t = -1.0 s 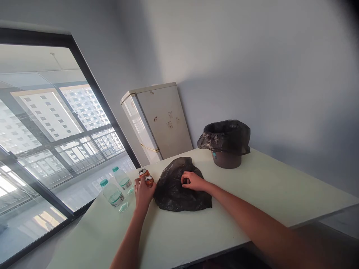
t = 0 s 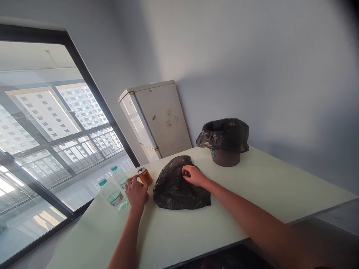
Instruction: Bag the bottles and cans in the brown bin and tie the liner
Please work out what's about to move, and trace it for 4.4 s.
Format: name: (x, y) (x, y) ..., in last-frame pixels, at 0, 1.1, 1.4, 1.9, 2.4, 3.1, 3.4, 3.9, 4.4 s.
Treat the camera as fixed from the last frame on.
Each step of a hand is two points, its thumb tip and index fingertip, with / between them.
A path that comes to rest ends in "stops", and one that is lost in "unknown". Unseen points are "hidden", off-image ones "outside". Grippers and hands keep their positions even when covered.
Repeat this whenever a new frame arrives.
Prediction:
loose black plastic bag: (179, 185) (183, 203) (191, 206) (199, 208) (201, 210) (182, 210) (183, 215) (180, 196) (176, 225)
left hand: (142, 182)/(138, 176) (169, 189)/(173, 182) (179, 192)/(183, 188) (176, 185)/(177, 185) (182, 196)/(178, 179) (168, 187)/(172, 175) (183, 195)/(181, 188) (179, 194)/(176, 177) (184, 194)/(182, 193)
right hand: (185, 177)/(183, 176) (180, 173)/(179, 172) (179, 176)/(173, 173) (177, 188)/(174, 180) (177, 188)/(175, 186) (177, 184)/(176, 182) (176, 190)/(173, 189) (192, 156)/(192, 155) (174, 188)/(172, 187)

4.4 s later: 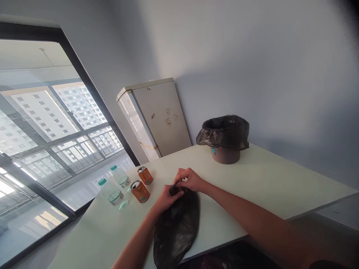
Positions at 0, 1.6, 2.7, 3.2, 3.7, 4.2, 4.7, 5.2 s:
loose black plastic bag: (177, 223) (182, 192) (179, 191) (179, 186) (165, 174) (179, 185) (180, 188) (176, 197)
left hand: (184, 192)/(182, 191) (189, 198)/(184, 190) (182, 197)/(183, 196) (178, 202)/(178, 197) (168, 191)/(166, 187) (180, 205)/(180, 201) (177, 200)/(181, 200) (168, 179)/(185, 200)

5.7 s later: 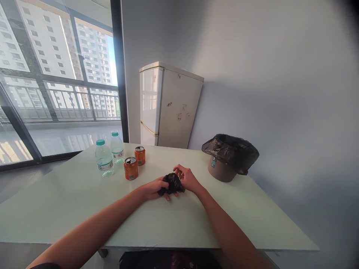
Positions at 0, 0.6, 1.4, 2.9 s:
loose black plastic bag: (172, 184) (170, 185) (169, 185) (213, 188)
left hand: (172, 189)/(177, 184) (176, 197)/(178, 194) (174, 192)/(173, 189) (174, 177)/(175, 178)
right hand: (176, 179)/(173, 174) (166, 183)/(165, 182) (162, 184)/(165, 185) (214, 189)/(215, 185)

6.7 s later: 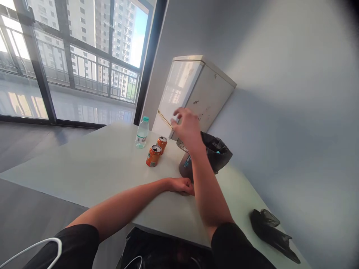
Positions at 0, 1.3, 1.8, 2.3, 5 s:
orange soda can: (153, 156) (153, 156) (154, 157) (183, 124) hidden
clear plastic bottle with teal cap: (181, 134) hidden hidden hidden (198, 141)
right hand: (173, 119)/(172, 117) (220, 126)/(219, 129) (152, 153)/(154, 145) (192, 128)/(198, 111) (165, 147)/(161, 146)

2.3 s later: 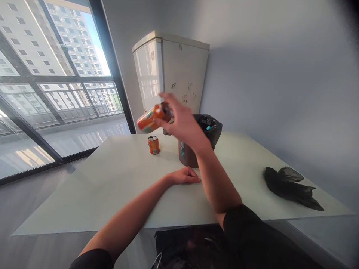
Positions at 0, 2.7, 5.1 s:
orange soda can: (154, 145) (154, 146) (160, 117)
right hand: (157, 120)/(157, 99) (155, 146)/(152, 147) (175, 105)/(169, 109)

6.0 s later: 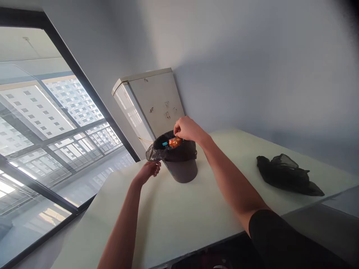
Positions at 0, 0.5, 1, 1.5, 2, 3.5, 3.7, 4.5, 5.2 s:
orange soda can: (174, 142) (172, 149) (172, 149) (172, 149) (172, 149) hidden hidden hidden hidden
black bin liner: (173, 148) (173, 146) (169, 147) (161, 149) (160, 151) (158, 144) (158, 143) (154, 142) (156, 156)
left hand: (159, 161)/(159, 167) (153, 151)/(152, 161) (135, 140)/(139, 146) (113, 141)/(118, 147) (113, 148)/(119, 152) (108, 157)/(108, 155) (122, 164)/(116, 162) (114, 142)/(126, 139) (128, 133)/(136, 140)
right hand: (179, 134)/(175, 136) (205, 148)/(197, 140) (196, 151)/(197, 151) (199, 114)/(208, 119) (183, 148)/(182, 148) (198, 117)/(196, 119) (199, 133)/(199, 130) (172, 125)/(168, 125) (164, 123)/(163, 131)

